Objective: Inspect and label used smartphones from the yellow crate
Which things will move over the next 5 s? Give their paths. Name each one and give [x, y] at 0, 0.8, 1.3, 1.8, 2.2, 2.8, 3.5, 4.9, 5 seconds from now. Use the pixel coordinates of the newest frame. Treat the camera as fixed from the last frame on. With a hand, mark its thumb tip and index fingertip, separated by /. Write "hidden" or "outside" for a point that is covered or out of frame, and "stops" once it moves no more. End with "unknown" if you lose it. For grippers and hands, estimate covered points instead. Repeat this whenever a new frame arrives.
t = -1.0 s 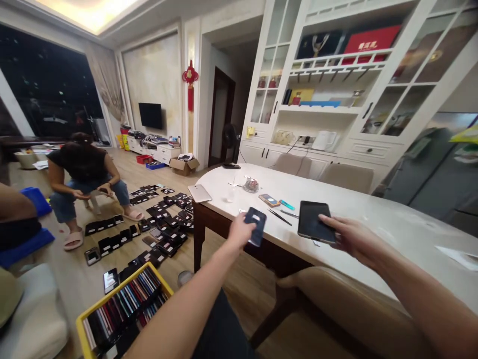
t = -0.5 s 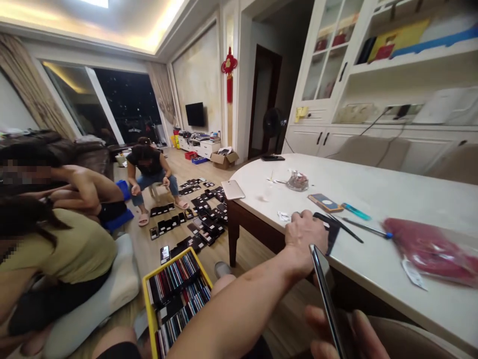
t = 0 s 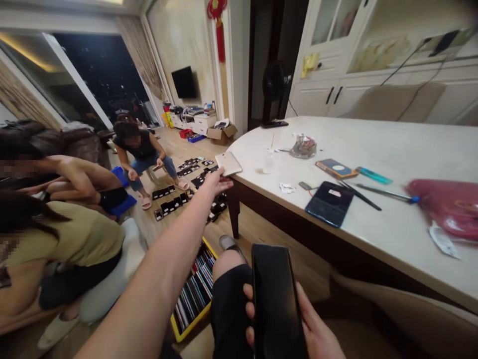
black smartphone with working screen: [275, 302] outside outside outside outside outside outside outside outside
gold smartphone: [229, 163] [151, 294] [146, 307] [145, 307] [142, 304] stops
left hand: [225, 167]/[222, 169] [140, 312]/[142, 302] [146, 329]/[156, 315] [147, 329]/[154, 312] [145, 325]/[152, 309] stops
right hand: [279, 280]/[246, 288] [188, 348]/[176, 340] outside outside outside outside outside outside outside

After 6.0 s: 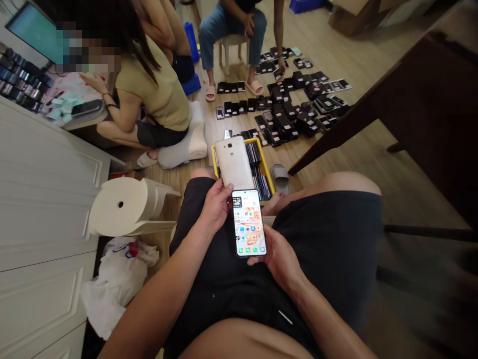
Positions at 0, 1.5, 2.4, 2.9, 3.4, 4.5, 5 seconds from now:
right hand: [259, 226]/[246, 223] [255, 235]/[244, 221] [250, 233]/[244, 213] [245, 242]/[245, 209] [239, 242]/[251, 203] [239, 241]/[252, 205] [242, 239]/[253, 206]

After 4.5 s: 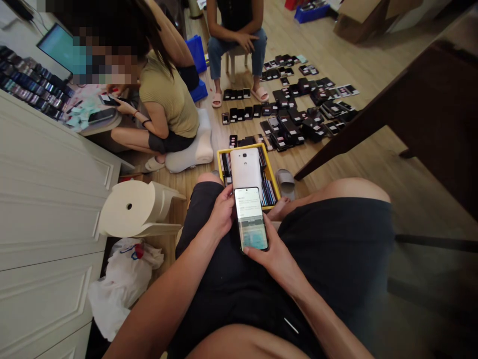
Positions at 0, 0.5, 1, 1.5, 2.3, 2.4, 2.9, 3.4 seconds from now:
black smartphone with working screen: [251, 219] [251, 221] [251, 222] [248, 220] [263, 202] [265, 202] [271, 195] [271, 193]
gold smartphone: [246, 176] [247, 175] [246, 176] [248, 175] [255, 170] [256, 169] hidden hidden
left hand: [246, 196]/[243, 186] [247, 195]/[243, 186] [247, 195]/[243, 185] [248, 194]/[242, 188] [258, 195]/[256, 187] [260, 193]/[258, 187] [266, 198]/[260, 187] [263, 194]/[258, 186]
right hand: [244, 246]/[257, 210] [247, 244]/[258, 211] [255, 238]/[253, 223] [253, 241]/[248, 216] [266, 230]/[263, 196] [267, 229]/[264, 195] [274, 226]/[270, 188] [270, 223]/[269, 187]

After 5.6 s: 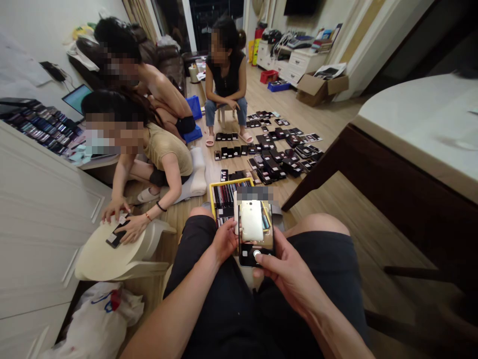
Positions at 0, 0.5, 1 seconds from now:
right hand: [253, 253]/[254, 223] [253, 253]/[253, 224] [268, 252]/[258, 226]

